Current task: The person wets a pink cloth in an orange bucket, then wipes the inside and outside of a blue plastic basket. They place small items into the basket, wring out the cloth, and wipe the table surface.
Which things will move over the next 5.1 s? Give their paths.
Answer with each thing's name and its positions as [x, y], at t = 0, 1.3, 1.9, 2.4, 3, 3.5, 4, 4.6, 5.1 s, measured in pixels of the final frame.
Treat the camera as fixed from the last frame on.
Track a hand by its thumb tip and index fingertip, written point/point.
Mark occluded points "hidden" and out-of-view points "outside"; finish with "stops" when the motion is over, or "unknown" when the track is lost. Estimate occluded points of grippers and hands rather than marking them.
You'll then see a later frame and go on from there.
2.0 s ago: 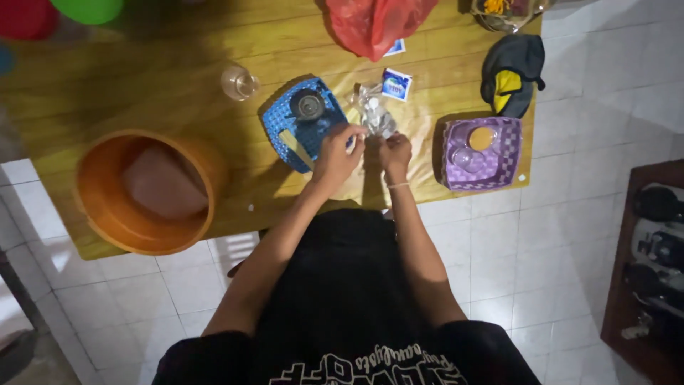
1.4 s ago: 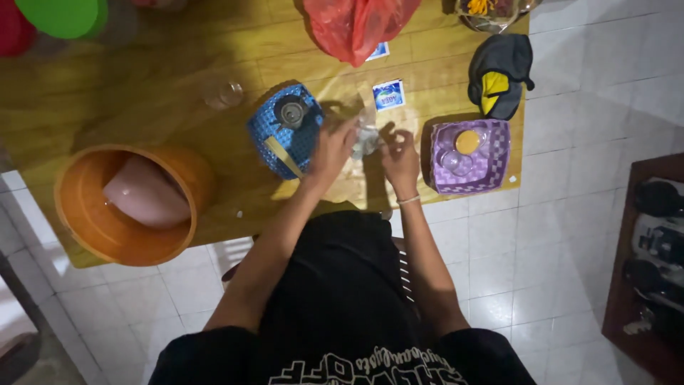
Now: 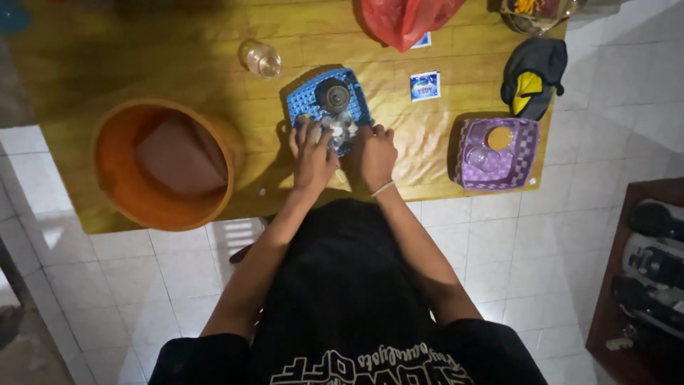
small clear glass jar: [261, 59] [261, 59] [261, 59] [261, 59] [261, 59] [261, 59] [261, 59] [267, 71] [286, 70]
blue and white sachet: [425, 86] [413, 86] [396, 112] [396, 115] [341, 133] [310, 127] [307, 119] hidden hidden
blue and white sachet: [421, 41] [429, 126] [406, 108] [402, 127] [355, 142] [314, 129] [319, 123] hidden hidden
long cream stick packet: [315, 137] [315, 137] [315, 137] [315, 137] [320, 143] [320, 165] stops
left hand: [331, 150]/[332, 132] [404, 119]/[420, 96] [398, 138]/[402, 124] [389, 136]/[399, 131] [322, 152]/[320, 134] [324, 157]/[322, 137] [321, 157]/[313, 131] [309, 148]/[304, 135] [314, 153]/[310, 134]
right hand: [356, 146]/[358, 135] [438, 130]/[442, 127] [402, 118]/[416, 112] [409, 124]/[414, 122] [358, 137]/[360, 131] [332, 134]/[345, 118] [337, 141]/[332, 129] [276, 106]/[265, 47] [282, 83]/[271, 58]

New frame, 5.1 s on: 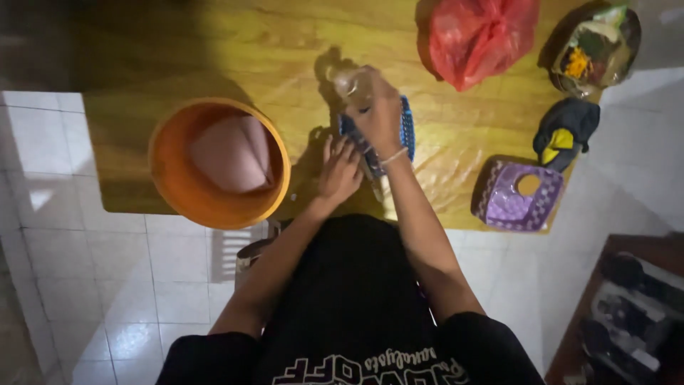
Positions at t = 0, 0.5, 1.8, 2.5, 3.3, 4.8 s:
blue plastic basket: [387, 134] [374, 136] [379, 138] [377, 135] [372, 137] [388, 165]
small clear glass jar: [354, 86] [405, 123] [435, 144] stops
left hand: [359, 168]/[358, 149] [359, 146]/[363, 131] [348, 177]/[353, 163] [378, 188]/[349, 145] [349, 146]/[343, 135] [370, 163]/[361, 160]
right hand: [356, 100]/[354, 77] [394, 135]/[423, 104] [391, 171]/[412, 147] [400, 166]/[419, 144] [409, 151]/[410, 134] [419, 181]/[420, 169]

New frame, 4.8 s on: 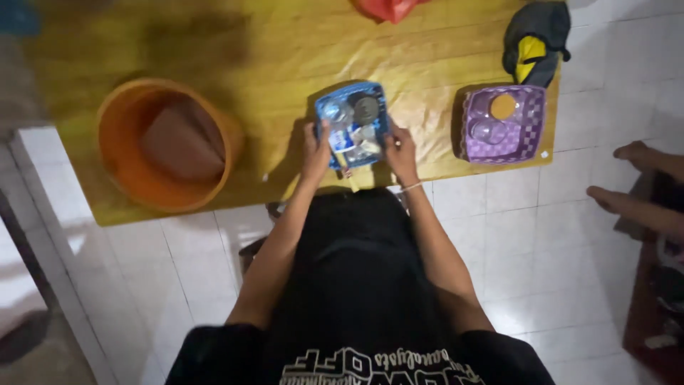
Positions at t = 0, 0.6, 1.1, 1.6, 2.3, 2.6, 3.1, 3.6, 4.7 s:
blue plastic basket: [353, 125] [392, 112] [395, 108] [401, 97] stops
pink cloth: [182, 142] [182, 142] [182, 142] [182, 142] [182, 142] [182, 142] [182, 142] [174, 131] [144, 155]
left hand: [325, 122]/[320, 125] [373, 109]/[363, 98] [380, 104]/[365, 101] [358, 124]/[347, 114] [185, 167]/[184, 156] [134, 164]/[133, 158] [192, 138]/[195, 131] [125, 180]/[120, 169] [156, 176]/[127, 160]
right hand: [388, 134]/[388, 123] [423, 122]/[430, 106] [426, 124]/[429, 106] [435, 122]/[445, 86] [217, 166]/[194, 151] [168, 169]/[147, 157] [215, 157]/[202, 144] [194, 150]/[208, 128] [139, 158]/[149, 140]

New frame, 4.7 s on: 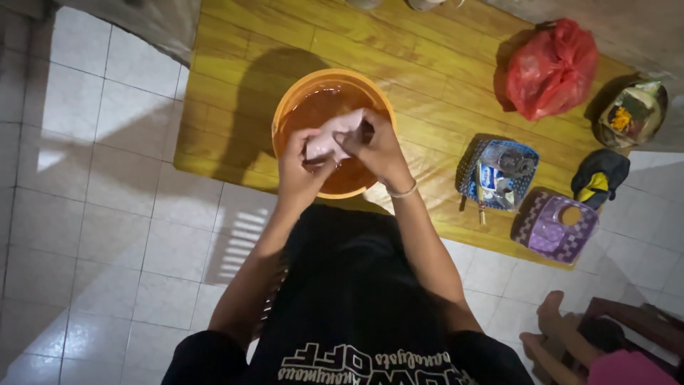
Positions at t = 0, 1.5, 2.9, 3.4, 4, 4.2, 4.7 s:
left hand: [337, 158]/[319, 133] [333, 146]/[335, 126] [333, 141]/[329, 129] [329, 139]/[325, 144] stops
right hand: [334, 137]/[346, 125] [353, 155]/[343, 126] [356, 139]/[352, 139] [334, 160]/[347, 147] [338, 143]/[344, 141] [341, 137]/[342, 142] [338, 144]/[343, 141]

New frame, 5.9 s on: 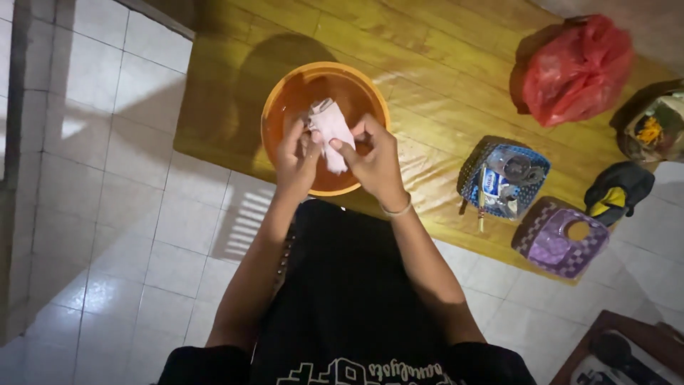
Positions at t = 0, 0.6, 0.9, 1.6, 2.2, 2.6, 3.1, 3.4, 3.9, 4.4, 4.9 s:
pink cloth: [330, 133] [431, 142] [508, 80] [426, 91] [400, 57] [418, 95] [385, 151] [459, 124] [378, 201] [468, 231] [397, 188]
left hand: [319, 133]/[315, 114] [410, 106]/[408, 95] [430, 115]/[430, 105] [402, 129]/[406, 123] [388, 150]/[395, 146] [392, 152]/[403, 148] [374, 160]/[380, 154] [369, 168]/[377, 164] [374, 191]/[385, 185] [389, 202]/[403, 199] [369, 192]/[383, 181]
right hand: [333, 141]/[349, 136] [450, 152]/[438, 139] [508, 96]/[523, 76] [459, 99]/[440, 85] [391, 88]/[386, 65] [444, 105]/[452, 103] [384, 180]/[373, 168] [461, 156]/[463, 138] [378, 221]/[375, 208] [429, 232]/[460, 224] [417, 211]/[425, 203]

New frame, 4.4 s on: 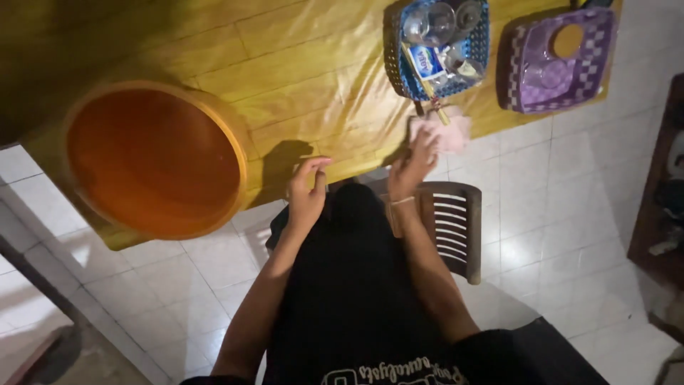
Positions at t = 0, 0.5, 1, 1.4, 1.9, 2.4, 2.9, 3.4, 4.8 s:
pink cloth: [440, 128] [330, 140] [329, 125] [327, 111] [303, 172] [285, 89] [286, 115] [265, 85] [265, 85]
left hand: [321, 171]/[329, 160] [276, 188]/[278, 169] [266, 204]/[262, 186] [263, 206]/[260, 187] [274, 187]/[276, 170] [281, 145]/[279, 131] [285, 179]/[272, 140] [178, 209]/[180, 194] [421, 63]/[413, 45]
right hand: [403, 155]/[425, 129] [361, 154]/[368, 139] [270, 219]/[262, 217] [324, 152]/[301, 133] [322, 185]/[307, 176] [294, 143]/[277, 126] [291, 125]/[277, 109] [253, 135]/[240, 119] [494, 48]/[493, 31]

